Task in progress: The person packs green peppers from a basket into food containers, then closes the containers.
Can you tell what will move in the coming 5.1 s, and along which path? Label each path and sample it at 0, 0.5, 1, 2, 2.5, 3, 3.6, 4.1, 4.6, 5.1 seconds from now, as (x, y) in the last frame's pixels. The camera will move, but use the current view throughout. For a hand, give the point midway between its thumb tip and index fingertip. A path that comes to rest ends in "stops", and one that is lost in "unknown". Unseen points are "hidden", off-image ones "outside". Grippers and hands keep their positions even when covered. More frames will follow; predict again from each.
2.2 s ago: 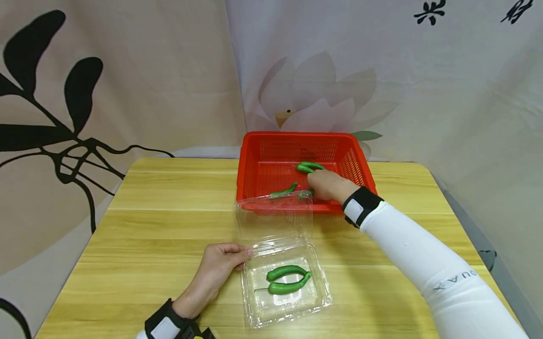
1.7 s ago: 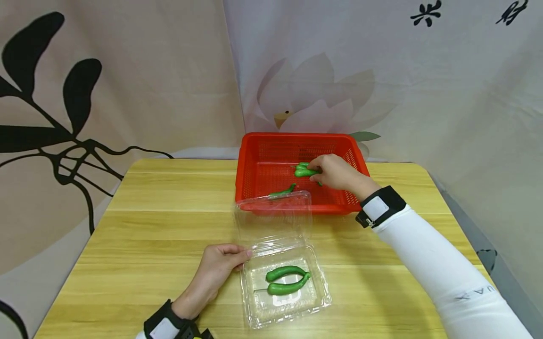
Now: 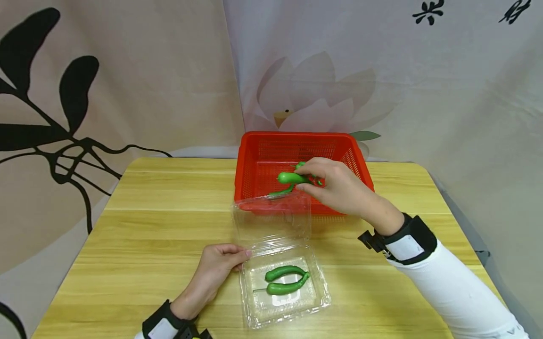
green pepper: (295, 179) (288, 197) (285, 227) (284, 287) (286, 297) stops
right hand: (293, 185) (286, 204) (282, 231) (286, 292) (291, 302) (292, 303) (290, 297) (279, 267) (282, 211) (280, 179)

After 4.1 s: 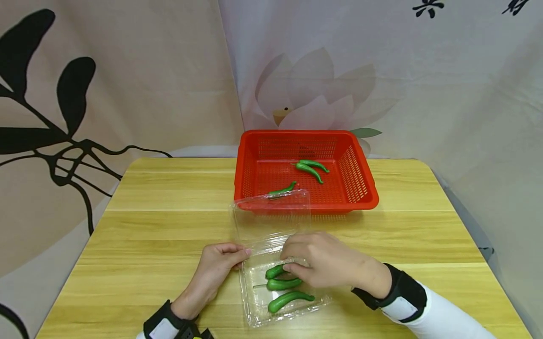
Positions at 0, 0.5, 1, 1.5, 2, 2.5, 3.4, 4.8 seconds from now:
green pepper: (283, 191) (283, 191) (283, 191) (283, 191) (283, 191) (279, 192) (280, 184) (294, 160)
right hand: (279, 267) (281, 210) (279, 179) (272, 167) (272, 180) (276, 190) (280, 190) (292, 171)

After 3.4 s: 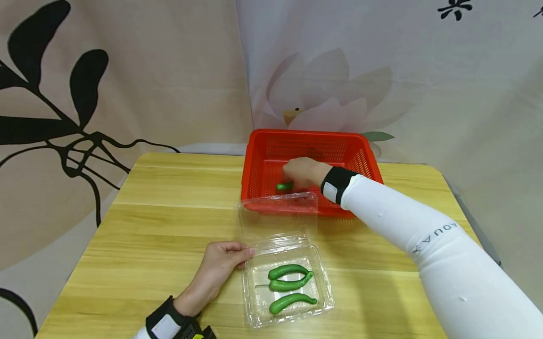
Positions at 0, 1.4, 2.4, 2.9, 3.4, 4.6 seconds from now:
green pepper: (288, 186) (305, 166) (317, 183) (311, 214) (296, 252) (289, 278)
right hand: (288, 191) (302, 174) (312, 190) (307, 220) (291, 256) (287, 284)

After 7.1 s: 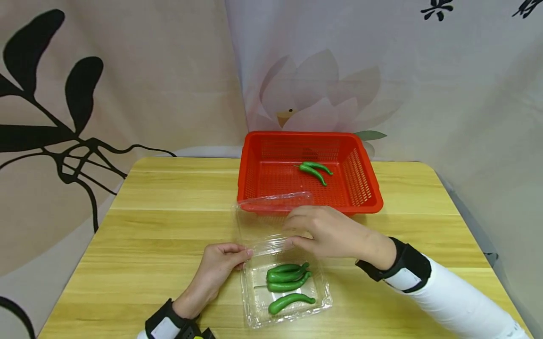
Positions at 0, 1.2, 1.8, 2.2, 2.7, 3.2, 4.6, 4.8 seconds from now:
pair of green peppers: (314, 169) (314, 169) (314, 169) (312, 170) (311, 169) (310, 169) (313, 153) (316, 151)
right hand: (281, 240) (295, 155) (298, 160) (301, 170) (309, 174) (310, 176) (311, 160) (313, 158)

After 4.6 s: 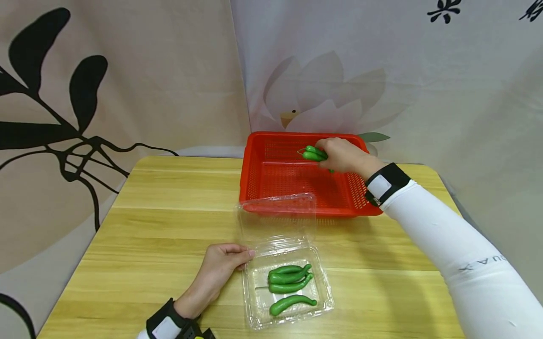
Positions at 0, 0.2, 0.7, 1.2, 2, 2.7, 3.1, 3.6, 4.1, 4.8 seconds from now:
pair of green peppers: (316, 154) (319, 153) (323, 155) (323, 159) (322, 179) (305, 230) (296, 260) (290, 290) (290, 295) (290, 296)
right hand: (314, 161) (316, 159) (319, 163) (320, 164) (318, 183) (299, 233) (290, 262) (289, 291) (290, 298) (290, 298)

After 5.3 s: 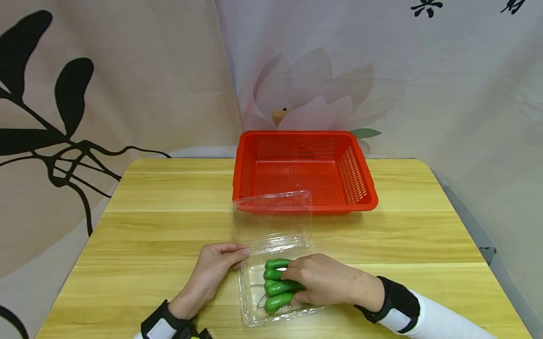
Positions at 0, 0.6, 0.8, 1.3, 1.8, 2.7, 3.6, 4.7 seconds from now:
clear plastic clamshell container: (279, 264) (281, 263) (283, 261) (285, 261) (286, 260) (288, 258) (293, 262) (295, 262)
pair of green peppers: (285, 293) (290, 283) stops
left hand: (246, 250) (247, 247) (248, 246) (251, 244) (252, 243) (254, 238) (254, 236) (251, 250)
right hand: (284, 293) (293, 269) (301, 253) (318, 202) (317, 195) (323, 206) (332, 235) (334, 276)

